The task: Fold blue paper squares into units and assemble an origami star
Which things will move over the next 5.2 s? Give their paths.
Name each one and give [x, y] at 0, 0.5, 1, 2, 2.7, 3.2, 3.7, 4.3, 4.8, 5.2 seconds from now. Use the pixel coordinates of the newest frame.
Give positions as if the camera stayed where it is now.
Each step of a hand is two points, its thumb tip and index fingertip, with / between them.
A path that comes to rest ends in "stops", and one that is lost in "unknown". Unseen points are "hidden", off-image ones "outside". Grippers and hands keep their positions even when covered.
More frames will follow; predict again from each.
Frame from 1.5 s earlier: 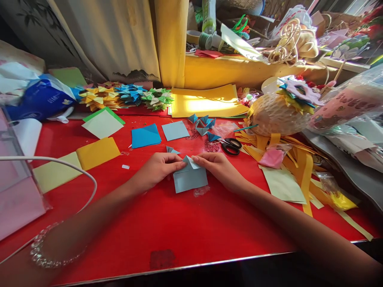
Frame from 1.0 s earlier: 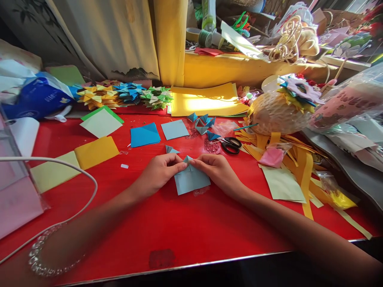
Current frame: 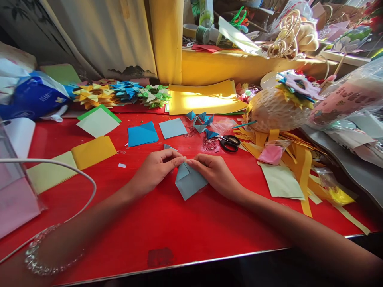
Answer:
light blue origami paper: [190, 180] [191, 173] [190, 174] [190, 177] [188, 180] [182, 141] [191, 159] [190, 162] [190, 164] [188, 166]
left hand: [186, 157]/[185, 165] [187, 163]/[182, 169] [188, 163]/[181, 171] [187, 158]/[185, 164] [185, 157]/[185, 164] [170, 143]/[168, 149] [184, 154]/[183, 159] [180, 153]/[185, 156] stops
right hand: [189, 160]/[195, 172] [190, 158]/[193, 168] [189, 160]/[196, 169] [187, 161]/[197, 171] [189, 161]/[193, 171] [203, 141]/[198, 143] [195, 154]/[190, 155] [198, 153]/[189, 144] [194, 155]/[187, 160] [196, 157]/[183, 150]

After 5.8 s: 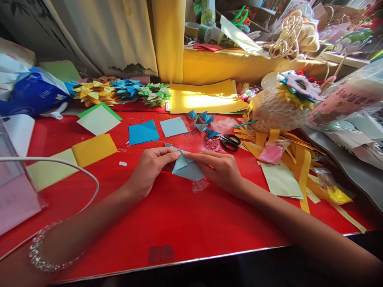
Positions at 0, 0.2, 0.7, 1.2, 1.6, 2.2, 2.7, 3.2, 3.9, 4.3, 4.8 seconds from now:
light blue origami paper: [188, 167] [188, 167] [187, 169] [188, 171] [188, 173] [188, 175] [189, 170] [193, 146] [188, 155] [189, 159] [192, 162]
left hand: [181, 152]/[183, 158] [181, 152]/[183, 159] [182, 151]/[181, 160] [184, 155]/[185, 160] [185, 157]/[185, 163] [186, 157]/[185, 162] [183, 153]/[182, 158] [187, 156]/[183, 158] [180, 150]/[180, 143] [182, 152]/[183, 144] [181, 153]/[188, 149]
right hand: [197, 161]/[182, 155] [196, 161]/[183, 156] [197, 164]/[182, 159] [191, 158]/[185, 167] [191, 161]/[194, 175] [191, 161]/[191, 174] [192, 160]/[195, 168] [194, 154]/[189, 158] [195, 150]/[190, 159] [198, 150]/[190, 145] [200, 151]/[192, 149]

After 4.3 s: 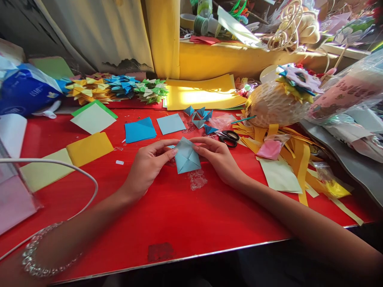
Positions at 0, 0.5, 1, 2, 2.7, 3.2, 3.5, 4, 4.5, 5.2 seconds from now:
light blue origami paper: [187, 156] [190, 159] [187, 161] [186, 169] [184, 172] [185, 155] [188, 153] [187, 157] [187, 152] [177, 174]
left hand: [179, 149]/[181, 141] [178, 151]/[185, 146] [179, 147]/[180, 148] [185, 154]/[184, 160] [186, 154]/[182, 159] [180, 149]/[178, 156] [185, 154]/[182, 155] [181, 154]/[182, 150] [179, 152]/[183, 153] [188, 158]/[188, 154]
right hand: [195, 147]/[188, 142] [197, 147]/[189, 145] [197, 148]/[190, 150] [189, 156]/[187, 164] [185, 165]/[199, 170] [190, 152]/[188, 157] [190, 153]/[191, 157] [195, 152]/[190, 150] [192, 153]/[188, 146] [183, 168]/[186, 179]

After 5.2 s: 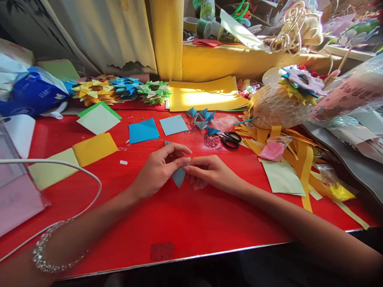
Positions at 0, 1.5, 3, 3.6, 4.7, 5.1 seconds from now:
light blue origami paper: [180, 175] [183, 153] [187, 152] [184, 152] [183, 160] [183, 162]
left hand: [191, 159]/[190, 155] [180, 151]/[181, 157] [180, 153]/[184, 150] [182, 145]/[181, 148] [188, 162]/[185, 168] [188, 162]/[185, 166]
right hand: [186, 169]/[189, 179] [194, 154]/[191, 164] [198, 149]/[195, 145] [196, 152]/[191, 152] [192, 155]/[188, 148] [191, 156]/[189, 161]

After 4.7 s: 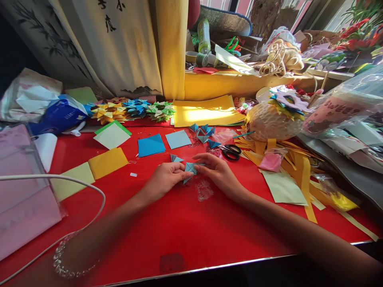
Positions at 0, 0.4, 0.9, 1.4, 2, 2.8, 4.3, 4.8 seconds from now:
light blue origami paper: [189, 171] [189, 173] [192, 174] [189, 171] [193, 172] [187, 165] [199, 154] [193, 158]
left hand: [194, 173]/[191, 179] [194, 173]/[190, 177] [197, 174]/[192, 173] [192, 165]/[189, 173] [195, 176]/[205, 162] [193, 165]/[194, 163] [182, 156]/[180, 167] [192, 156]/[194, 159]
right hand: [197, 166]/[193, 160] [196, 167]/[194, 172] [195, 168]/[201, 176] [193, 174]/[189, 179] [198, 172]/[191, 175] [195, 170]/[191, 180] [203, 155]/[207, 165] [198, 166]/[197, 176]

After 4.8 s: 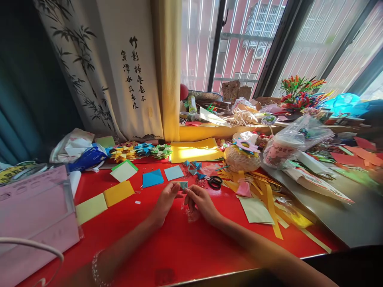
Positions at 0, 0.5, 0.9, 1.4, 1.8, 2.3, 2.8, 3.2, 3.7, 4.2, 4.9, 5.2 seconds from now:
light blue origami paper: [183, 186] [180, 191] stops
dark blue folded origami unit: [201, 176] [201, 175] [201, 175] [201, 174] [202, 177] [202, 176] [188, 186] [187, 191] [187, 193] [187, 195] stops
left hand: [181, 184]/[185, 187] [183, 187]/[185, 190] [183, 188]/[185, 193] [180, 187]/[181, 192] [181, 188]/[181, 194] [181, 189]/[181, 194] [180, 188]/[182, 191] [181, 189]/[184, 193] [178, 185]/[183, 187] stops
right hand: [186, 191]/[187, 199] [201, 176]/[203, 172] [204, 176]/[201, 172] [202, 177]/[198, 174] [202, 180]/[200, 175] [199, 178]/[202, 169] [192, 187]/[190, 190] [187, 189]/[184, 185] [186, 190]/[185, 190] [186, 191]/[184, 193] [186, 191]/[187, 195] [186, 191]/[188, 194]

